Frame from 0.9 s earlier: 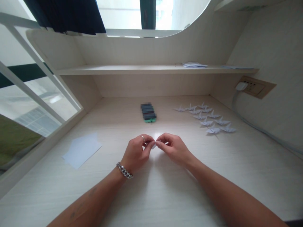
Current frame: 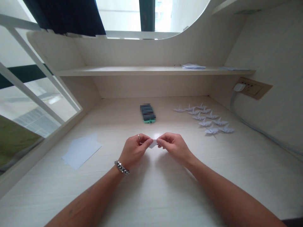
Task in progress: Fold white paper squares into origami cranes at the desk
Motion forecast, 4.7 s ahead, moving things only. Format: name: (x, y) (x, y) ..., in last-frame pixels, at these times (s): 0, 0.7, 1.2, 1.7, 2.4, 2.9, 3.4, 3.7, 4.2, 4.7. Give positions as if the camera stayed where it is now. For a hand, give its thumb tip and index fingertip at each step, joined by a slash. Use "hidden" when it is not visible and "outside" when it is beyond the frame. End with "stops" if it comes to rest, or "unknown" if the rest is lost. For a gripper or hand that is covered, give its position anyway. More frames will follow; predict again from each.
partly folded white origami paper: (154, 143) (154, 145) (154, 147) (153, 140) (155, 139) (155, 136) stops
left hand: (153, 140)/(152, 143) (155, 140)/(154, 144) (156, 142)/(155, 146) (157, 144)/(153, 151) (157, 144)/(155, 143) (157, 141)/(151, 135) (156, 141)/(151, 135) (156, 141)/(151, 135) (156, 141)/(151, 136) (154, 141)/(154, 139)
right hand: (157, 141)/(157, 145) (159, 140)/(159, 143) (156, 142)/(157, 146) (158, 136)/(159, 141) (158, 137)/(158, 140) (157, 138)/(159, 136) (157, 139)/(159, 135) (157, 139)/(159, 135) (157, 139)/(159, 134) (156, 139)/(158, 137)

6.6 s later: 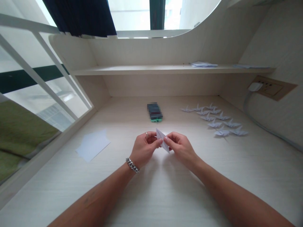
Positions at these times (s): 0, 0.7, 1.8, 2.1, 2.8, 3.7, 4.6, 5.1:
left hand: (165, 141)/(162, 138) (162, 137)/(157, 143) (160, 135)/(158, 132) (162, 138)/(161, 134) (162, 139)/(159, 135) (164, 139)/(162, 141) (160, 136)/(158, 140) (164, 141)/(159, 146)
right hand: (162, 138)/(164, 143) (159, 143)/(164, 149) (166, 133)/(166, 133) (166, 136)/(164, 135) (164, 138)/(162, 135) (164, 136)/(160, 142) (162, 139)/(163, 145) (164, 137)/(165, 143)

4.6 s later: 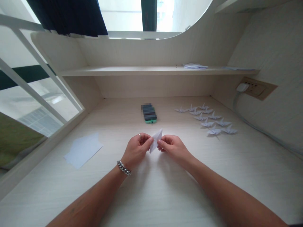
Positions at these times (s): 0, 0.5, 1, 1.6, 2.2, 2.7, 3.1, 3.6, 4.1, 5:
left hand: (155, 138)/(153, 142) (159, 143)/(154, 149) (158, 141)/(156, 145) (155, 138)/(152, 143) (149, 134)/(146, 139) (155, 140)/(152, 143) (157, 139)/(155, 145) (143, 134)/(140, 138) (155, 142)/(154, 136) (156, 143)/(155, 140)
right hand: (157, 141)/(158, 147) (159, 139)/(160, 145) (158, 138)/(158, 143) (156, 144)/(159, 150) (159, 142)/(161, 146) (160, 139)/(164, 144) (158, 140)/(160, 145) (165, 134)/(165, 138) (159, 138)/(158, 139) (158, 143)/(157, 141)

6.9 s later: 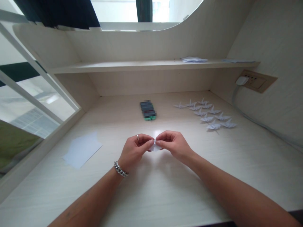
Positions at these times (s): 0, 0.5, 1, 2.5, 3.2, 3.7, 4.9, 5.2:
left hand: (155, 142)/(155, 142) (154, 143)/(155, 142) (154, 143)/(153, 140) (157, 146)/(154, 141) (157, 146)/(156, 144) (156, 147)/(154, 144) (151, 143)/(152, 136) (155, 146)/(156, 144)
right hand: (156, 143)/(156, 141) (155, 142)/(155, 141) (155, 144)/(157, 142) (158, 144)/(157, 141) (158, 146)/(157, 143) (161, 146)/(158, 141) (160, 141)/(160, 136) (156, 142)/(156, 140)

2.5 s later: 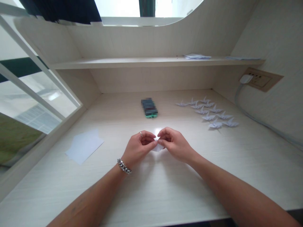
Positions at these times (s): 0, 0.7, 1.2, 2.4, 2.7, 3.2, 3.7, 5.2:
left hand: (158, 143)/(155, 139) (158, 144)/(157, 141) (157, 144)/(155, 141) (152, 140)/(153, 133) (156, 143)/(157, 141) stops

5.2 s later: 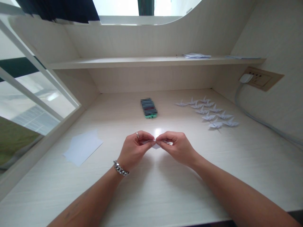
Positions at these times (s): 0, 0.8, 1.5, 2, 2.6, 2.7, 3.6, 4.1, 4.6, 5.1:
partly folded white origami paper: (156, 144) (156, 145) (155, 146) (155, 145) (157, 149) (158, 149) (157, 148) (155, 146) (154, 134) (154, 137)
left hand: (157, 142)/(154, 140) (157, 142)/(154, 140) (155, 143)/(152, 143) (156, 142)/(152, 140) (154, 146)/(155, 150) (153, 146)/(154, 150) (155, 145)/(155, 148) (154, 141)/(154, 144) (153, 136)/(150, 137) (155, 138)/(152, 134)
right hand: (159, 142)/(156, 142) (158, 142)/(155, 144) (157, 142)/(157, 146) (159, 141)/(159, 144) (159, 145)/(158, 148) (160, 144)/(159, 148) (162, 144)/(160, 148) (157, 144)/(158, 148) (156, 138)/(155, 136) (157, 137)/(156, 135)

